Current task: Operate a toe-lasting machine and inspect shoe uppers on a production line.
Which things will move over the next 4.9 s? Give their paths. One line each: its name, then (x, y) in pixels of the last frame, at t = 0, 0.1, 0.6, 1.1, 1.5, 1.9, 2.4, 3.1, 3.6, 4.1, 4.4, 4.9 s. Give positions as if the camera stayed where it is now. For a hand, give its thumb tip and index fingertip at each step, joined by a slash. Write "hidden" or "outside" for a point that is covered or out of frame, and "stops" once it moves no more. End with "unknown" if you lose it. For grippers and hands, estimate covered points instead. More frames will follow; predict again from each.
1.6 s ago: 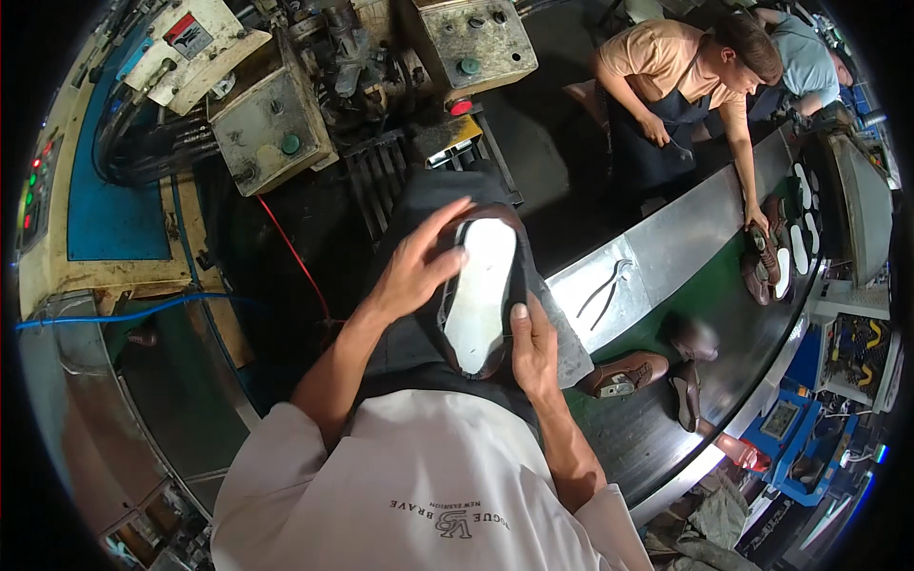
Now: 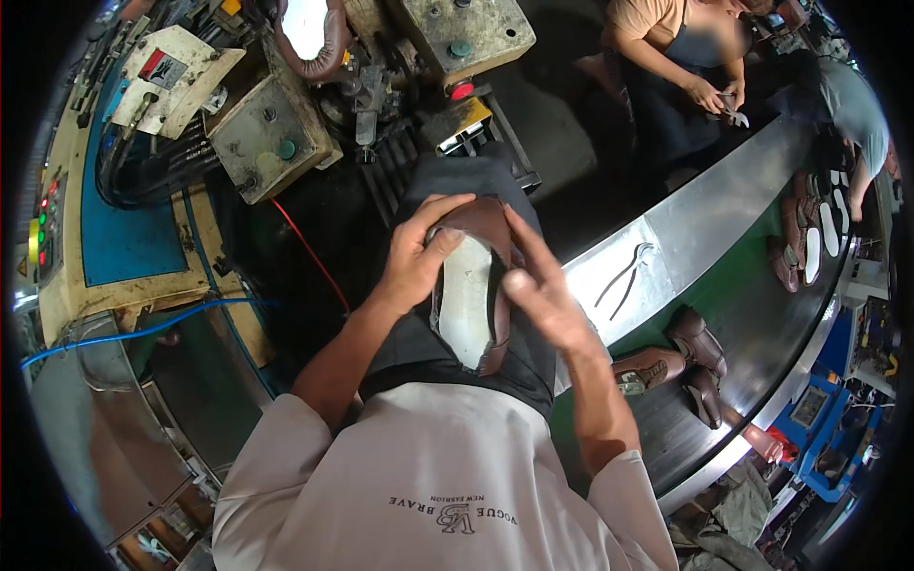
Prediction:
dark brown leather shoe with white insole: (471, 285) (473, 288) (489, 290) (488, 297) (484, 296) (491, 294) (493, 270) (515, 258) outside outside (304, 2) outside
dark brown leather shoe with white insole: (308, 31) (308, 31) (308, 31) (308, 31) (308, 31) (308, 31) (308, 31) (308, 31) (272, 32) (281, 262) (306, 270) (351, 220)
left hand: (464, 230)/(471, 199) (461, 234)/(477, 203) (487, 240)/(495, 207) (479, 232)/(488, 212) (486, 239)/(500, 203) (500, 247)/(495, 211) (475, 296)/(494, 277) (451, 168)/(466, 174) (263, 47)/(280, 29) (251, 287)/(307, 258) (280, 281)/(327, 260) (324, 227)/(367, 217)
right hand: (504, 276)/(510, 214) (520, 271)/(521, 211) (486, 276)/(503, 198) (498, 247)/(507, 203) (511, 244)/(509, 205) (512, 253)/(529, 212) (492, 371)/(485, 306) (523, 349)/(509, 300) (394, 88)/(353, 30) (330, 68)/(304, 26) (323, 72)/(297, 31) (301, 17)/outside

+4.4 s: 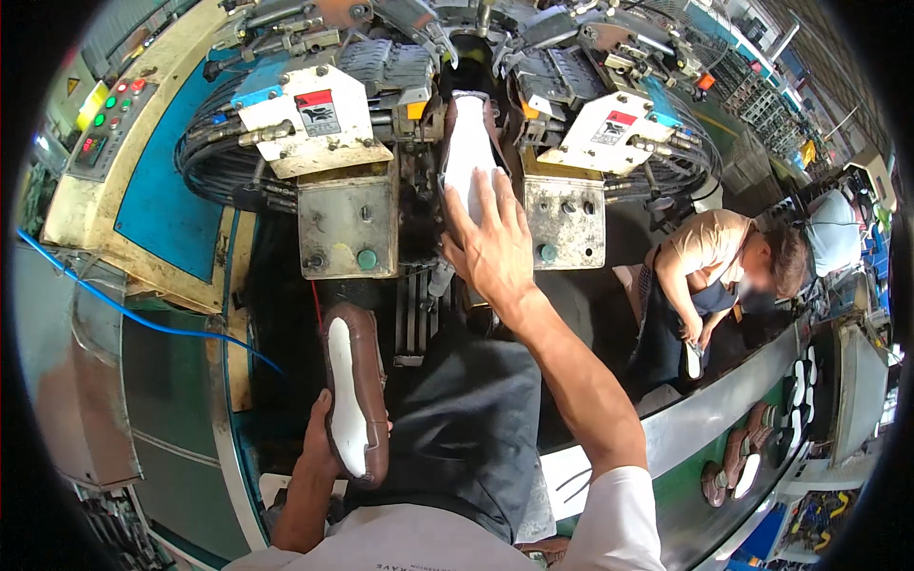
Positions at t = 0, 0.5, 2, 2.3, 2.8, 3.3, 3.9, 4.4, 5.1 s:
dark brown leather shoe with white insole: (471, 164) (468, 105) (475, 212) stops
dark brown leather shoe with white insole: (354, 395) (404, 357) (292, 472) (265, 476) (182, 374) hidden hidden (200, 397) (200, 397)
light brown leather shoe with white insole: (582, 548) (582, 548) (582, 548) (582, 548) (582, 548) (582, 548) (555, 531) (497, 474) (495, 475)
left hand: (324, 390)/(367, 388) (375, 357)/(409, 362) (362, 435)/(322, 381) (307, 411)/(315, 387) (206, 361)/(203, 353) (501, 404)/(509, 396) (574, 498)/(569, 504) (513, 437)/(517, 402) (507, 427)/(516, 401)
right hand: (449, 239)/(451, 187) (451, 162)/(452, 112) (398, 412)/(391, 391) (358, 414)/(360, 390) (569, 438)/(561, 426) outside (531, 550)/(588, 546) (481, 494)/(521, 464) (503, 441)/(530, 415)

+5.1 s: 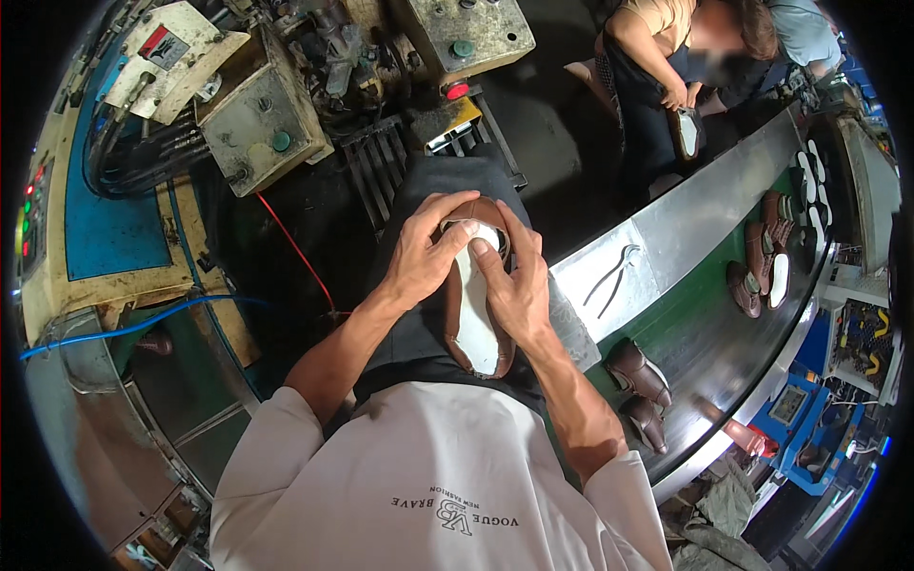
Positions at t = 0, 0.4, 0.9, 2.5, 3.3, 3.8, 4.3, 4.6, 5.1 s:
dark brown leather shoe with white insole: (333, 19) (333, 19) (333, 19) (333, 19) (333, 19) (333, 19) (333, 19) (322, 22) (340, 277)
light brown leather shoe with white insole: (478, 290) (482, 292) (488, 291) (486, 294) (401, 260) (405, 255) (479, 204) (422, 28) (336, 6)
left hand: (472, 225)/(474, 195) (456, 251)/(476, 197) (490, 246)/(481, 196) (484, 248)/(474, 208) (351, 204)/(355, 199) (359, 211)/(352, 186) (290, 45)/(293, 50) (302, 2)/(318, 2) (296, 252)/(346, 254)
right hand: (475, 246)/(500, 207) (499, 266)/(506, 206) (482, 268)/(517, 207) (502, 259)/(525, 228) (436, 327)/(393, 302) (444, 320)/(401, 297) (481, 287)/(465, 236) (428, 106)/(391, 45) (328, 74)/(295, 33)

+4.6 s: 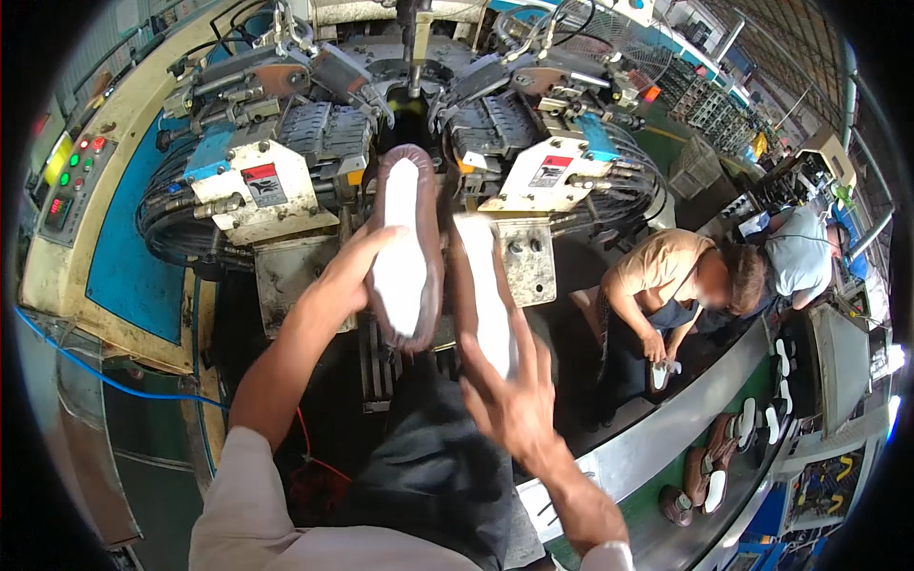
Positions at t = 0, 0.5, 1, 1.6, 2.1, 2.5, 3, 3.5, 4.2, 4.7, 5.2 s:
dark brown leather shoe with white insole: (404, 246) (343, 453) (381, 460) (374, 469) (380, 461) (380, 458) (388, 466) (386, 446) (375, 378) (351, 437) (163, 390)
light brown leather shoe with white insole: (484, 303) (420, 231) (419, 235) (427, 246) (427, 246) (427, 246) (420, 221) (412, 175) (405, 191) (413, 171) (413, 171)
left hand: (400, 229)/(407, 223) (317, 426)/(355, 439) (366, 440)/(380, 432) (358, 449)/(363, 443) (364, 438)/(374, 438) (367, 437)/(374, 433) (369, 447)/(381, 435) (370, 429)/(384, 419) (354, 359)/(384, 355) (336, 454)/(336, 418) (194, 408)/(187, 396)
right hand: (473, 385)/(466, 339) (398, 308)/(386, 262) (396, 319)/(415, 260) (409, 364)/(416, 349) (414, 347)/(421, 323) (422, 384)/(416, 359) (407, 291)/(404, 241) (396, 228)/(396, 179) (389, 199)/(391, 150) (377, 456)/(375, 435) (431, 488)/(425, 472)

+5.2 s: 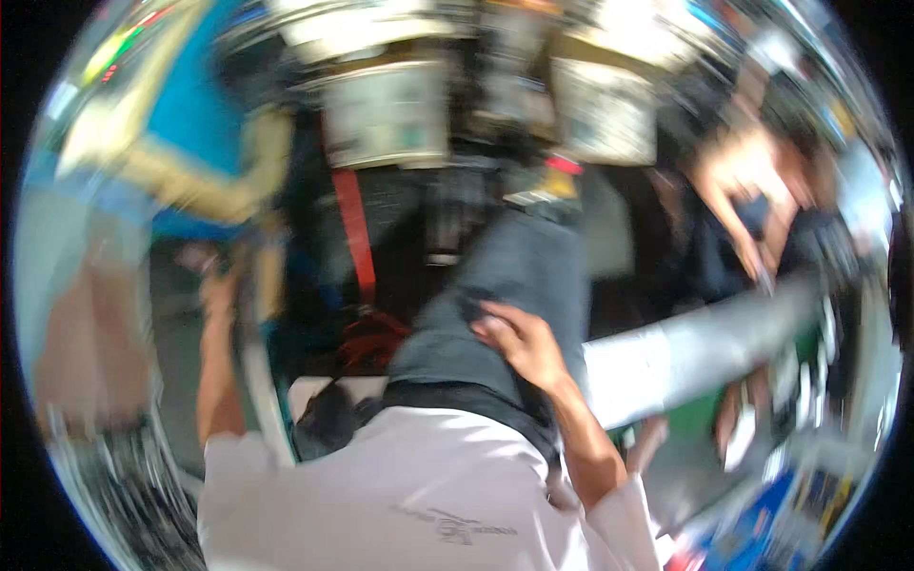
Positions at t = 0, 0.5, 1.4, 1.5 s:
dark brown leather shoe: hidden (549, 534) (652, 512) (660, 506)
left hand: (237, 270)/(230, 262) (586, 331)/(599, 325) (567, 347)/(573, 341) (580, 357)/(584, 350)
right hand: (498, 323)/(491, 307) (548, 566)/(544, 568) (625, 512)/(647, 507) (635, 506)/(664, 496)

